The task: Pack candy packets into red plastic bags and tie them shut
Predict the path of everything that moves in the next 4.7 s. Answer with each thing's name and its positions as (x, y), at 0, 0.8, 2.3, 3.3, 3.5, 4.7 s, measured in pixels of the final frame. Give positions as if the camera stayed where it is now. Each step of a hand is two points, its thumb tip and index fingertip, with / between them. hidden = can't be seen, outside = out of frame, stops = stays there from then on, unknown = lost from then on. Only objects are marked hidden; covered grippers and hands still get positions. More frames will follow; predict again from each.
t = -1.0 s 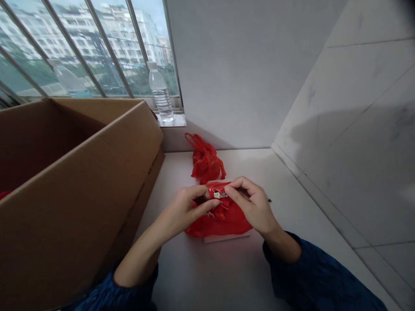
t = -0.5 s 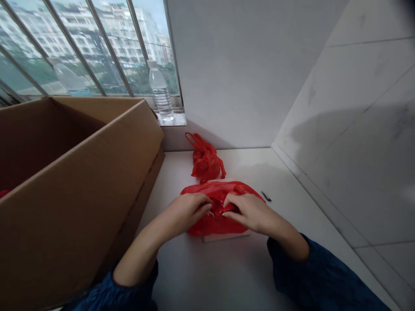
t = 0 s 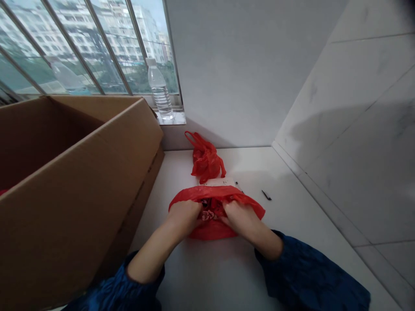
red candy packet with round white label: hidden hidden (216, 195) (226, 199) hidden hidden
dark red candy packet: (206, 204) (206, 204) (206, 204) (206, 204) (206, 204) (218, 200)
left hand: (202, 218)/(201, 217) (205, 212)/(201, 210) (210, 186)/(204, 203) (202, 190)/(197, 202) (198, 200)/(198, 210) (207, 195)/(209, 198)
right hand: (222, 213)/(222, 204) (230, 204)/(224, 202) (219, 204)/(223, 208) (231, 206)/(234, 211) (219, 200)/(218, 201) (211, 208)/(212, 208)

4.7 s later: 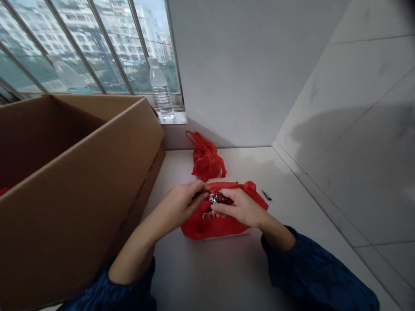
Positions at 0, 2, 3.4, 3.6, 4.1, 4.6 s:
dark red candy packet: (219, 199) (223, 210) (219, 213) stops
left hand: (207, 194)/(210, 196) (205, 210)/(203, 211) (191, 222)/(192, 213) (194, 227)/(195, 219) (207, 218)/(205, 205) (216, 209)/(217, 204)
right hand: (212, 207)/(213, 207) (232, 214)/(232, 213) (236, 211)/(233, 212) (238, 213)/(233, 214) (240, 212)/(235, 215) (221, 196)/(222, 200)

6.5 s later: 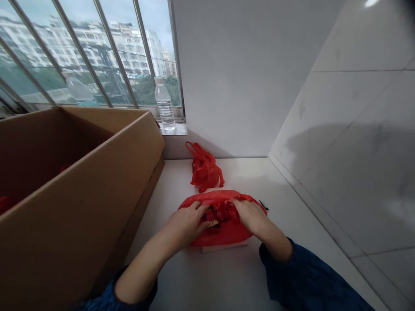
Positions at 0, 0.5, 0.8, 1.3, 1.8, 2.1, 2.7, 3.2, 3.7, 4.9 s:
small red candy packet with cartoon face: hidden hidden hidden (221, 206) (221, 210) (221, 207) (221, 202) (221, 201) (218, 197) (227, 213)
left hand: (212, 222)/(212, 210) (215, 222)/(216, 205) (212, 218)/(216, 203) (216, 204)/(211, 216) (217, 201)/(210, 211) (214, 198)/(209, 208) (215, 202)/(207, 216) (213, 203)/(205, 217) (214, 202)/(210, 211) (223, 208)/(219, 222)
right hand: (239, 208)/(232, 208) (238, 206)/(234, 203) (231, 206)/(228, 201) (227, 203)/(224, 201) (228, 203)/(234, 215) (228, 200)/(233, 214) (230, 197)/(235, 215) (230, 197)/(239, 214) (221, 209)/(216, 193) (225, 200)/(227, 210)

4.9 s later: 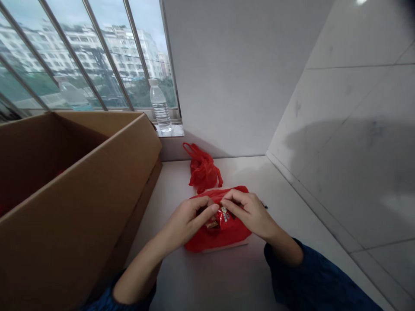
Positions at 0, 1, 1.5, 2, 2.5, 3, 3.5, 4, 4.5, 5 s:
red candy packet with large white characters: hidden hidden hidden (217, 210) (215, 193) (218, 194) (218, 194) (220, 194) (214, 191) (219, 207)
left hand: (221, 209)/(217, 223) (211, 206)/(206, 219) (207, 222)/(207, 229) unknown
right hand: (222, 201)/(224, 210) (232, 202)/(233, 207) (224, 214)/(220, 209) (227, 213)/(224, 212) (230, 195)/(228, 186) (228, 196)/(223, 197) (230, 193)/(226, 194) (233, 191)/(232, 198) (227, 200)/(232, 210) (226, 208)/(225, 205)

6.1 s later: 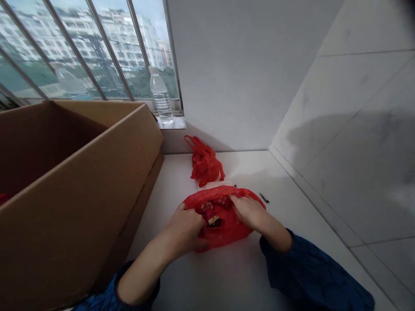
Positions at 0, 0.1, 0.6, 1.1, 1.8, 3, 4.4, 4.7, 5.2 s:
red plastic bag: (222, 219) (222, 220) (220, 220) (219, 215) (222, 202) (226, 218) (216, 224) (215, 227) (213, 224)
left hand: (206, 242)/(200, 243) (203, 242)/(198, 242) (185, 235)/(191, 241) (189, 206)/(194, 201) (172, 176)/(170, 164) (230, 209)/(216, 173) (212, 184)/(216, 178) (221, 196)/(226, 185) (208, 185)/(206, 181)
right hand: (237, 206)/(229, 202) (235, 206)/(230, 204) (223, 220)/(213, 218) (250, 204)/(246, 200) (275, 177)/(278, 185) (229, 183)/(219, 172) (225, 196)/(227, 192) (234, 194)/(232, 199) (238, 198)/(238, 203)

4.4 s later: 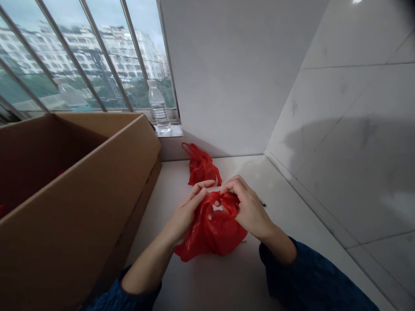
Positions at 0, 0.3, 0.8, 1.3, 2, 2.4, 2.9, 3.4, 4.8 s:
red plastic bag: (213, 229) (211, 232) (209, 229) (207, 212) (205, 212) (202, 211) (205, 217) (207, 213) (191, 192)
left hand: (208, 190)/(212, 183) (216, 201)/(221, 190) (204, 191)/(202, 187) (182, 179)/(174, 172) (177, 175)/(171, 171) (184, 178)/(177, 176) (188, 206)/(185, 184) (211, 205)/(209, 192) (185, 178)/(189, 176)
right hand: (221, 201)/(222, 197) (229, 199)/(227, 204) (233, 203)/(232, 207) (247, 202)/(253, 207) (242, 199)/(245, 206) (239, 192)/(225, 188) (235, 202)/(227, 189) (210, 207)/(209, 186) (226, 187)/(224, 176)

